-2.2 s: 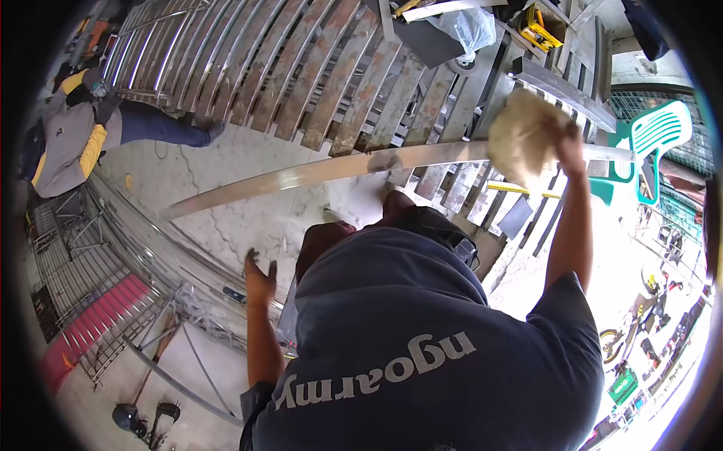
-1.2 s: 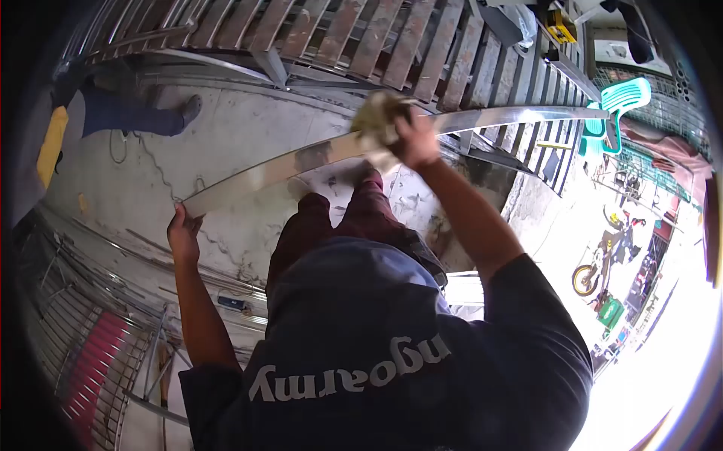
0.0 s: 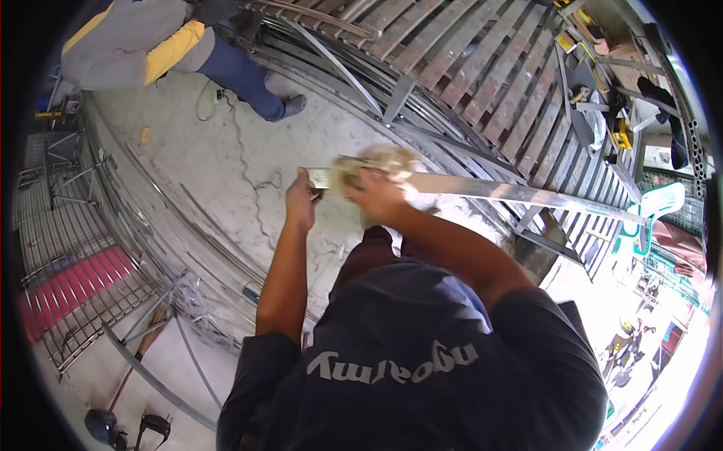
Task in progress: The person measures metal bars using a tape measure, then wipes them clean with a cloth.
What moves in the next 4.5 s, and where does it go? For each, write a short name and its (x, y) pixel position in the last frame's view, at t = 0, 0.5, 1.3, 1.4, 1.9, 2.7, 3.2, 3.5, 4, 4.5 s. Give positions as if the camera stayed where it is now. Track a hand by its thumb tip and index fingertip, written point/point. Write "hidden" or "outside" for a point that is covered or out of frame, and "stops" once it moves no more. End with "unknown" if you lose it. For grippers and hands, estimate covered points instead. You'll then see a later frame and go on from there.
long shiny metal bar: (469, 187) (478, 182) (553, 191) (565, 196) (583, 209) (585, 211) (586, 210) (583, 207) (609, 220) (609, 220)
beige cloth rag: (373, 169) (520, 185) (587, 212) (585, 214) (614, 225) (616, 221) (609, 298) (572, 282) (598, 284) (582, 315)
small gray sandpaper piece: (592, 252) (592, 252) (592, 252) (592, 252) (592, 252) (592, 252) (592, 252) (587, 251) (587, 239) (589, 114)
thin yellow hacksaw blade: (597, 236) (597, 236) (597, 236) (597, 236) (626, 257) hidden hidden hidden hidden hidden
left hand: (300, 169)/(316, 174) (291, 157)/(304, 158) (501, 146)/(481, 129) (566, 194)/(578, 172) (572, 207)/(587, 182) (572, 207)/(586, 184) (572, 207)/(584, 182) (572, 208)/(583, 187) (602, 233)/(606, 228) (587, 164)/(581, 149)
right hand: (359, 199)/(344, 184) (512, 204)/(516, 186) (590, 216)/(592, 214) (575, 207)/(578, 199) (613, 230)/(620, 225) (622, 228)/(625, 227) (618, 278)/(619, 269) (586, 266)/(589, 259) (604, 268)/(611, 260) (592, 306)/(600, 304)

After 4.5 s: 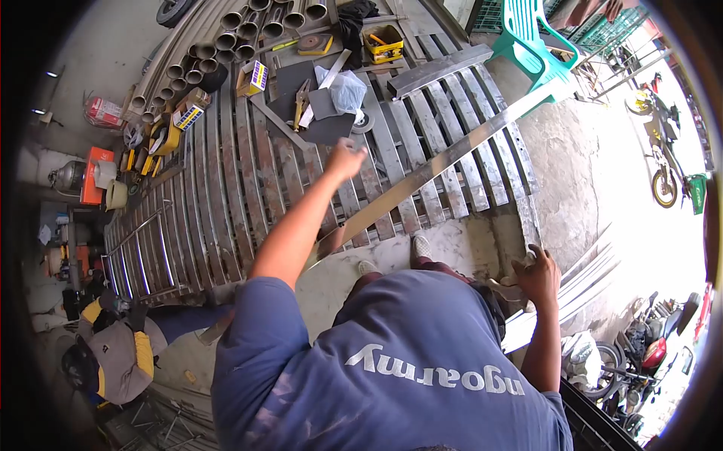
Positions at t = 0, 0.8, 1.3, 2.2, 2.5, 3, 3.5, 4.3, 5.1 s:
long shiny metal bar: (378, 207) (394, 203) (419, 183) (426, 180) (418, 185) (460, 152) (467, 151) (464, 150) (392, 203)
beige cloth rag: (511, 288) (484, 184) (458, 171) (516, 109) (509, 110) (497, 119) (539, 87) (543, 96) (492, 152)
left hand: (364, 148)/(350, 143) (394, 218)/(382, 194) (408, 176)/(395, 158) (407, 174)/(394, 156) (405, 178)/(393, 159) (458, 141)/(446, 125) (460, 139)/(450, 124) (459, 142)/(449, 124) (441, 170)/(425, 146)
right hand: (518, 264)/(532, 245) (506, 159)/(506, 142) (449, 167)/(445, 151) (516, 107)/(513, 94) (505, 110)/(505, 100) (490, 129)/(488, 117) (538, 83)/(541, 79) (543, 84)/(544, 78) (460, 151)/(462, 138)

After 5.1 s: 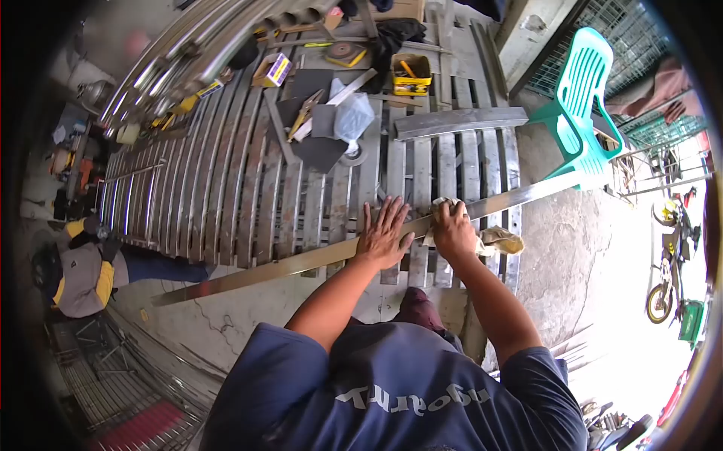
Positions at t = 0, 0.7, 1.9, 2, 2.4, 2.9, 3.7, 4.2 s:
long shiny metal bar: (352, 248) (312, 260) (363, 241) (346, 249) (319, 264) (292, 280) (276, 283) (253, 300)
beige cloth rag: (474, 235) (370, 265) (360, 282) (329, 296) (325, 267) (242, 323) (269, 285) (191, 332)
left hand: (411, 235)/(404, 204) (220, 297)/(206, 285) (243, 304)/(227, 291) (243, 308)/(231, 292) (189, 334)/(180, 324) (191, 339)/(183, 330) (179, 323)/(186, 330) (184, 327)/(191, 332)
right hand: (440, 221)/(449, 208) (330, 259)/(336, 245) (315, 277)/(314, 259) (288, 287)/(287, 271) (321, 261)/(332, 248) (242, 314)/(239, 298) (265, 287)/(276, 274) (185, 337)/(186, 326)

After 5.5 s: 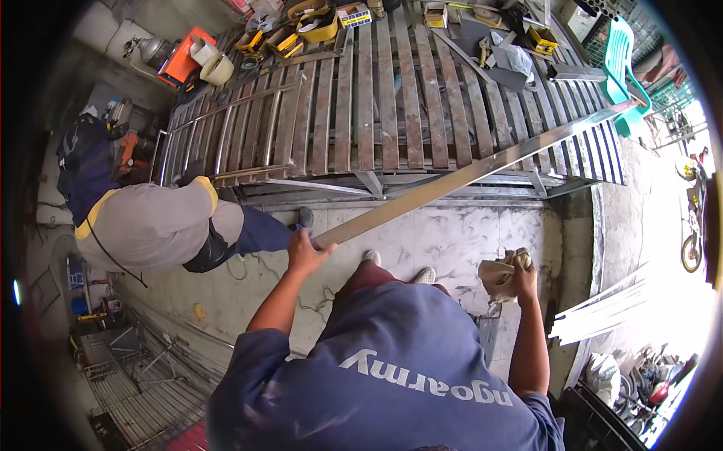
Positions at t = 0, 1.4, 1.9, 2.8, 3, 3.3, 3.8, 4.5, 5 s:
long shiny metal bar: (480, 169) (528, 172) (522, 151) (522, 140) (547, 122) (550, 121) (557, 119) (554, 120) (549, 121)
beige cloth rag: (500, 276) (471, 206) (470, 191) (497, 146) (497, 140) (529, 143) (585, 97) (608, 111) (575, 120)
left hand: (328, 241)/(310, 227) (367, 287)/(351, 264) (371, 234)/(362, 257) (373, 198)/(350, 192) (450, 143)/(435, 137) (546, 116)/(533, 108) (551, 131)/(544, 110) (548, 132)/(541, 110) (544, 134)/(537, 112)
right hand: (516, 258)/(516, 255) (525, 180)/(515, 170) (518, 151)/(500, 156) (513, 135)/(517, 115) (522, 125)/(524, 116) (558, 115)/(557, 106) (603, 93)/(605, 91) (615, 94)/(617, 90) (594, 96)/(591, 93)

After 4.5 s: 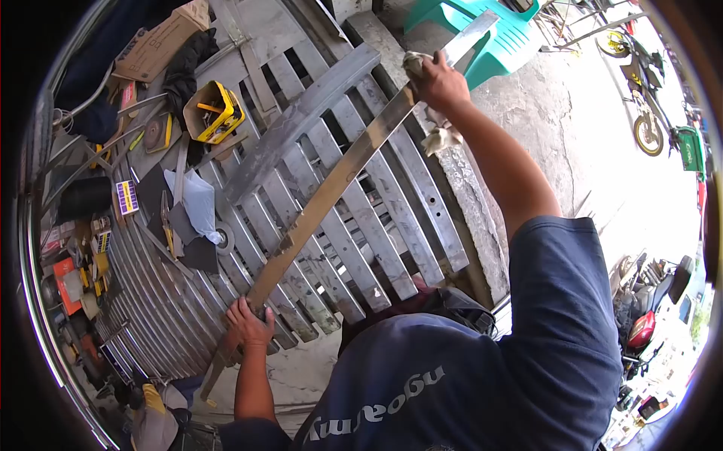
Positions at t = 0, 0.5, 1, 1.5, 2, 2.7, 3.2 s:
long shiny metal bar: (288, 248) (272, 275) (263, 286) (263, 295) (283, 309) (351, 277) (325, 293)
beige cloth rag: (427, 96) (341, 188) (251, 72) stops
left hand: (267, 309)/(242, 295) (266, 310)/(241, 297) (261, 319)/(234, 307) (238, 349)/(222, 340) (227, 343)/(217, 332) (223, 350)/(212, 337) (222, 351)/(210, 336)
right hand: (415, 79)/(421, 61) (311, 197)/(314, 177) (365, 104)/(418, 82) (435, 94)/(429, 97) (492, 213)/(487, 204) (453, 223)/(451, 223) (457, 224)/(451, 224)

